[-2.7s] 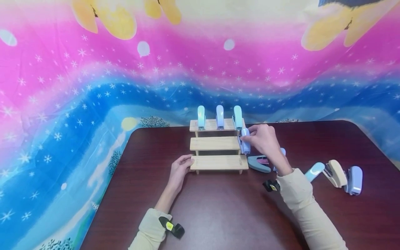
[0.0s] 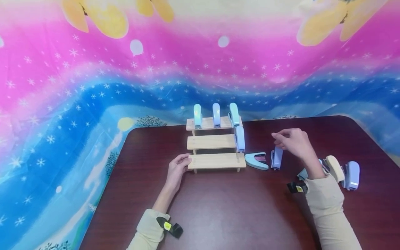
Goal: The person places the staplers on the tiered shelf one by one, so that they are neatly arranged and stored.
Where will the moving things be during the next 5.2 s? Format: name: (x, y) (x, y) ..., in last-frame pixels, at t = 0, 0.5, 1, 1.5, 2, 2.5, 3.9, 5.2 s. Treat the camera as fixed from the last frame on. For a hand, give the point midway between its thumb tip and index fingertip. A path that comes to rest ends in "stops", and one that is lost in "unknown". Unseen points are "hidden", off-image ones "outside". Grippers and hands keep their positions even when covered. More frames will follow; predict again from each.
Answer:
light blue stapler: (256, 161) (256, 161) (255, 161) (257, 161) (263, 151) (266, 144) (272, 137) (258, 128)
right hand: (276, 136) (282, 139) (256, 163) (256, 155) (263, 139) (270, 137) (276, 134) (264, 118)

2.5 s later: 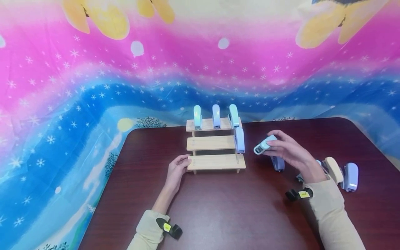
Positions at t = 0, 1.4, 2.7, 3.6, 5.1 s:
light blue stapler: (265, 145) (271, 139) (258, 129) (224, 141) (219, 141)
right hand: (270, 139) (275, 135) (263, 119) (223, 133) (233, 126)

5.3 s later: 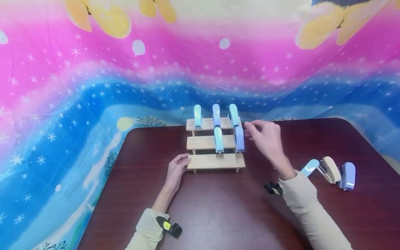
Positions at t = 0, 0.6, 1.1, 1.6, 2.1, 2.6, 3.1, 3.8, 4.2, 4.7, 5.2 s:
purple stapler: (277, 158) (277, 158) (277, 158) (277, 158) (277, 158) (278, 153) (277, 138) (262, 125) (251, 122) (234, 124) (215, 131)
right hand: (248, 123) (285, 127) (289, 137) (283, 148) (279, 151) (282, 147) (282, 130) (269, 115) (257, 112) (239, 114) (218, 123)

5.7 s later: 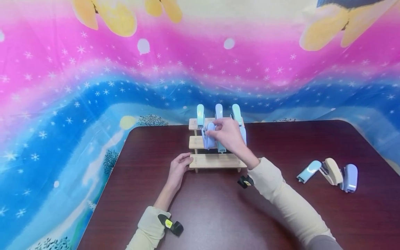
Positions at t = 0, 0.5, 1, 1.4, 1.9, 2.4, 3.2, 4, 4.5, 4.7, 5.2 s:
cream stapler: (332, 172) (332, 172) (332, 172) (332, 172) (332, 172) (332, 172) (332, 172) (332, 172) (334, 170) (332, 170) (330, 155)
right hand: (210, 129) (207, 137) (205, 137) (204, 136) (204, 133) (214, 121) (283, 123) (328, 144) (333, 163) (331, 166) (336, 152)

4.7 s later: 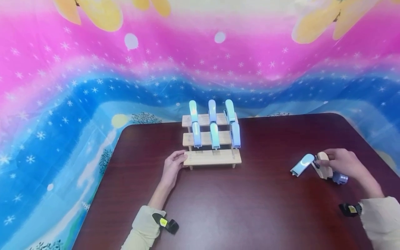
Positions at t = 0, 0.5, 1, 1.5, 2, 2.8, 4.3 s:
cream stapler: (323, 165) (321, 151) (310, 143) (278, 147) (250, 156) (239, 160) (238, 154)
right hand: (323, 160) (328, 146) (317, 136) (283, 139) (254, 149) (241, 153) (243, 146)

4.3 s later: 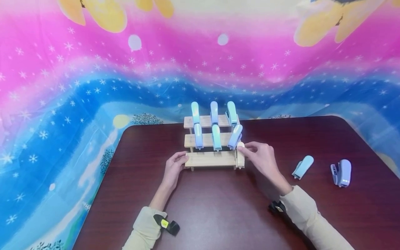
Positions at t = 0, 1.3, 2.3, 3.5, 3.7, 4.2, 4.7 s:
light blue stapler: (302, 167) (302, 167) (302, 167) (250, 153) (231, 158) (214, 159) (211, 158)
right hand: (244, 147) (313, 152) (307, 161) (254, 145) (235, 151) (216, 154) (211, 151)

